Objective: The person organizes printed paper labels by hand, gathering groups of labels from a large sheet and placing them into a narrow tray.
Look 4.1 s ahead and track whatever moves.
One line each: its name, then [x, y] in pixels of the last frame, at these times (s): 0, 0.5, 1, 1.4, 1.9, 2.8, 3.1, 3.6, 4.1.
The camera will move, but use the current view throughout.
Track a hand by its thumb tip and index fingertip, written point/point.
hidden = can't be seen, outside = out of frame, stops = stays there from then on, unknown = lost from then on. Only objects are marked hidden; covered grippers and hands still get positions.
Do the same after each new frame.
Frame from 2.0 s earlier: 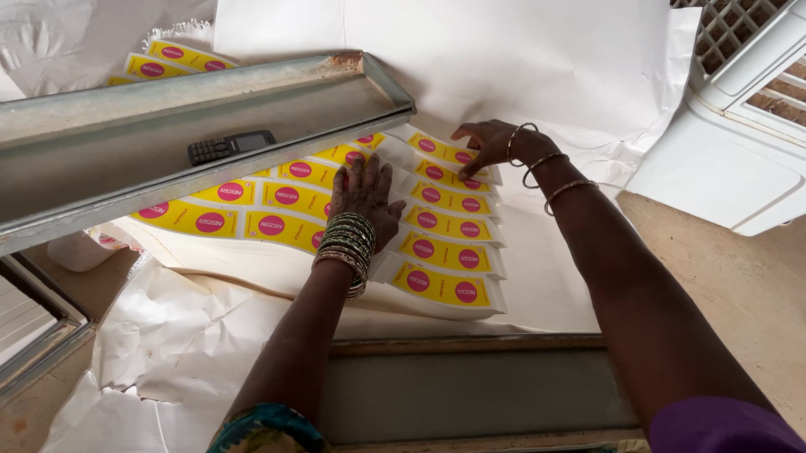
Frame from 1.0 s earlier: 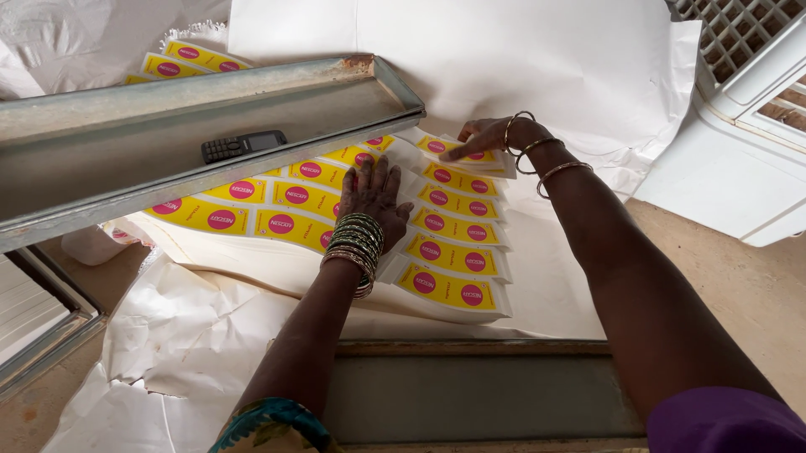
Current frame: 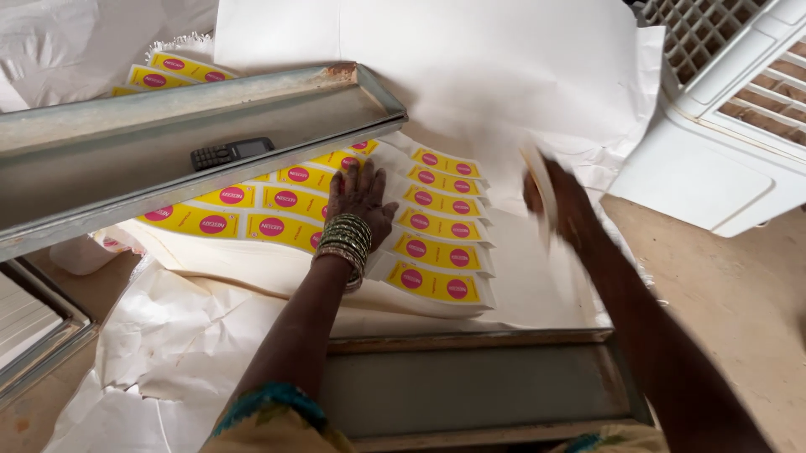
thin bundle of yellow and pink paper labels: [540, 193] [481, 335] [428, 364] [443, 350] [420, 356] [421, 365] [422, 355] [435, 361] [428, 357]
left hand: [395, 205]/[380, 168] [441, 381]/[429, 354] [430, 381]/[423, 366] [421, 367]/[418, 353] [403, 368]/[396, 339] [412, 375]/[406, 354] [408, 368]/[404, 344] [447, 378]/[439, 362] [402, 365]/[403, 351]
right hand: [545, 158]/[531, 179] [516, 314]/[496, 338] [469, 326]/[447, 332] [455, 357]/[460, 343] [437, 379]/[433, 341] [427, 386]/[432, 345] [438, 376]/[439, 337] [443, 366]/[449, 347] [451, 364]/[449, 345]

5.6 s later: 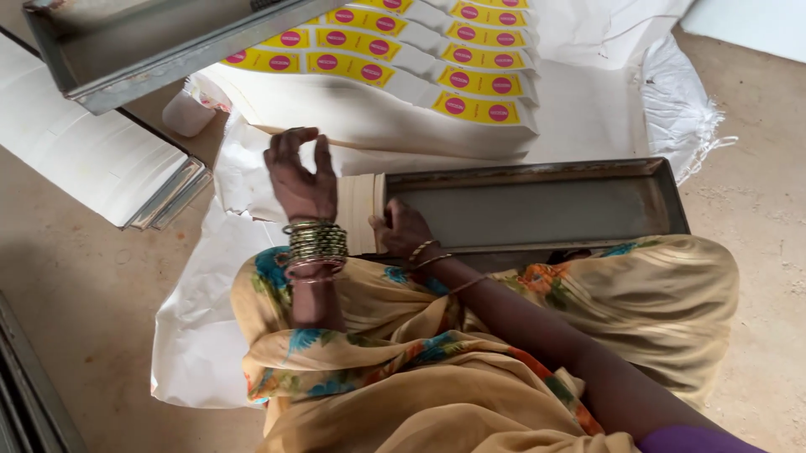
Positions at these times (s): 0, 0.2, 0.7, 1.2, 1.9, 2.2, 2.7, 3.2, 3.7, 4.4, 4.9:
left hand: [319, 141]/[310, 136] [328, 141]/[319, 136] [324, 141]/[318, 141] [324, 136]/[318, 134] [321, 147]/[317, 148] [364, 177]/[358, 179] [323, 242]/[333, 234] [423, 96]/[417, 94] [444, 88]/[425, 65] [424, 58]/[432, 48] [429, 81]/[421, 50]
right hand: [371, 220]/[388, 216] [369, 231]/[386, 210] [368, 179]/[369, 171] [368, 185]/[358, 173] [461, 225]/[452, 198] [711, 375]/[693, 355] outside [606, 211]/[605, 205] [469, 135]/[475, 92] [472, 155]/[473, 112] [476, 141]/[469, 108]

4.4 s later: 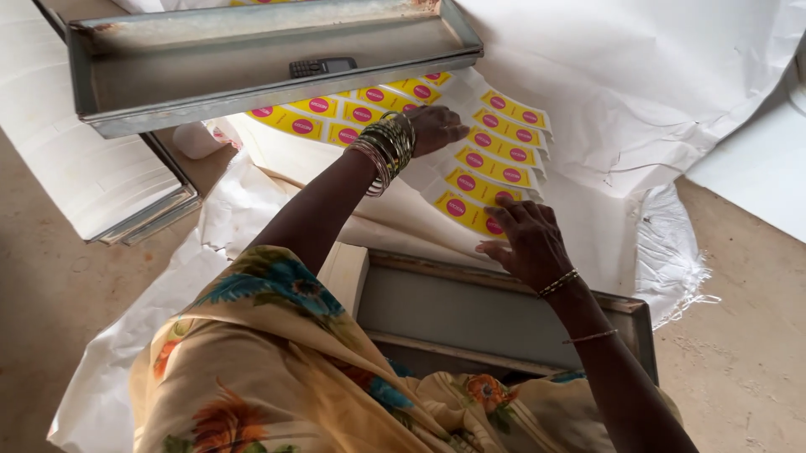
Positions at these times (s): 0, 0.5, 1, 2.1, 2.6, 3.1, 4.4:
thick bundle of yellow and pink paper labels: [475, 216] [475, 216] [475, 216] [474, 212] [461, 159] [475, 213] [475, 217]
left hand: [455, 141]/[465, 131] [454, 163]/[453, 132] [453, 162]/[454, 132] [445, 160]/[450, 131] [446, 155]/[452, 125] [440, 154]/[448, 124] [439, 156]/[447, 127]
right hand: [481, 249]/[491, 209] [488, 238]/[487, 204] [476, 229]/[471, 190] [485, 215]/[480, 195] [492, 180]/[480, 174] [488, 218]/[477, 189] [492, 224]/[477, 195]

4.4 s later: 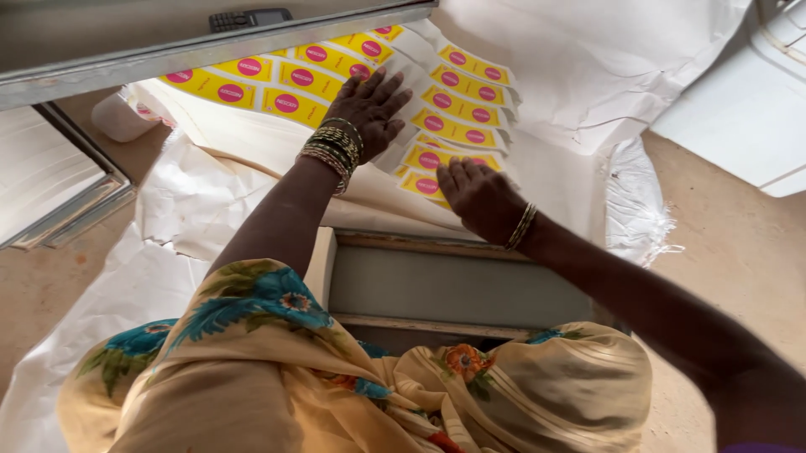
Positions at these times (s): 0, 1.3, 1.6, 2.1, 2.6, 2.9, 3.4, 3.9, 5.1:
thick bundle of yellow and pink paper labels: [443, 189] [465, 326] [450, 320] [459, 332] [462, 347] [453, 347] [445, 334] [478, 375] [455, 404]
left hand: [401, 123]/[408, 89] [454, 308]/[452, 287] [447, 300]/[434, 279] [460, 318]/[441, 288] [460, 342]/[452, 303] [453, 339]/[440, 306] [441, 342]/[426, 306] [491, 417]/[445, 340] outside/[417, 403]
right hand: [462, 196]/[445, 165] [490, 322]/[473, 310] [458, 332]/[466, 302] [480, 329]/[473, 302] [478, 349]/[481, 309] [475, 349]/[464, 316] [456, 353]/[464, 336] [479, 398]/[521, 354] [474, 426]/[483, 373]

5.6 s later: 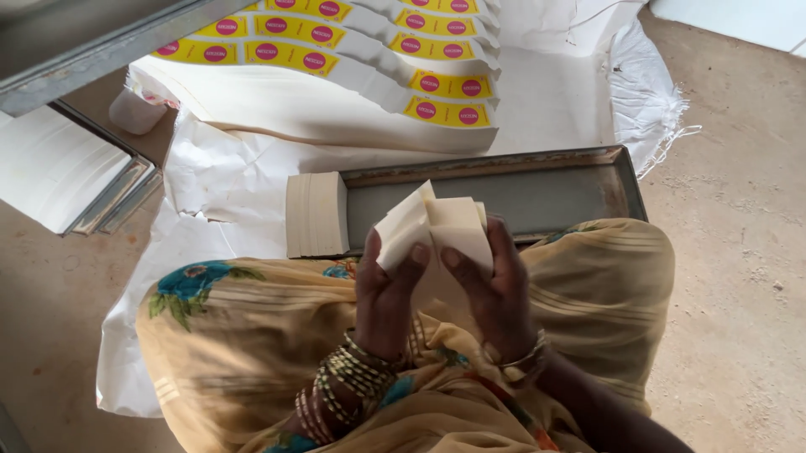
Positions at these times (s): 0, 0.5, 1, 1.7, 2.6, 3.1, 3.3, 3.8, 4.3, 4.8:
thick bundle of yellow and pink paper labels: [435, 239] [432, 244] [423, 234] [408, 243] [443, 197] [444, 195] [448, 197] [445, 189] stops
left hand: [421, 251]/[413, 223] [372, 237]/[372, 209] [401, 207]/[396, 198] [367, 207]/[394, 206] [428, 224]/[419, 171] [434, 219]/[411, 157] [422, 221]/[416, 169] [426, 219]/[413, 174] stops
right hand: [458, 249]/[472, 215] [482, 238]/[480, 215] [427, 223]/[422, 202] [407, 232]/[415, 189] [459, 218]/[455, 168] [459, 209]/[480, 155] [467, 207]/[487, 149] [460, 212]/[457, 162] [460, 216]/[457, 164] [455, 222]/[457, 172]

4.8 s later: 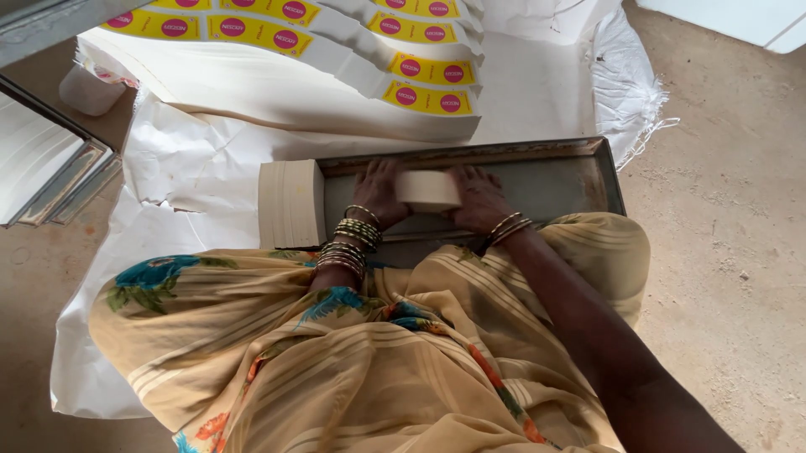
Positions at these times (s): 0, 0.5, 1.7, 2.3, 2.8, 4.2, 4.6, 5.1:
thick bundle of yellow and pink paper labels: [427, 189] [441, 184] [434, 191] [443, 192] [440, 193] [427, 206] [400, 176] [328, 198]
left hand: [407, 217]/[400, 172] [426, 206]/[413, 168] [411, 213]/[403, 181] [412, 220]/[407, 168] [415, 218]/[409, 172] [441, 250]/[433, 223] [410, 275]/[403, 222] [375, 280]/[358, 261]
right hand: [441, 219]/[444, 169] [455, 216]/[465, 179] [459, 213]/[458, 165] [493, 153]/[472, 166] [448, 220]/[458, 150] [465, 185]/[436, 200] [398, 182]/[425, 133] [324, 210]/[347, 157]

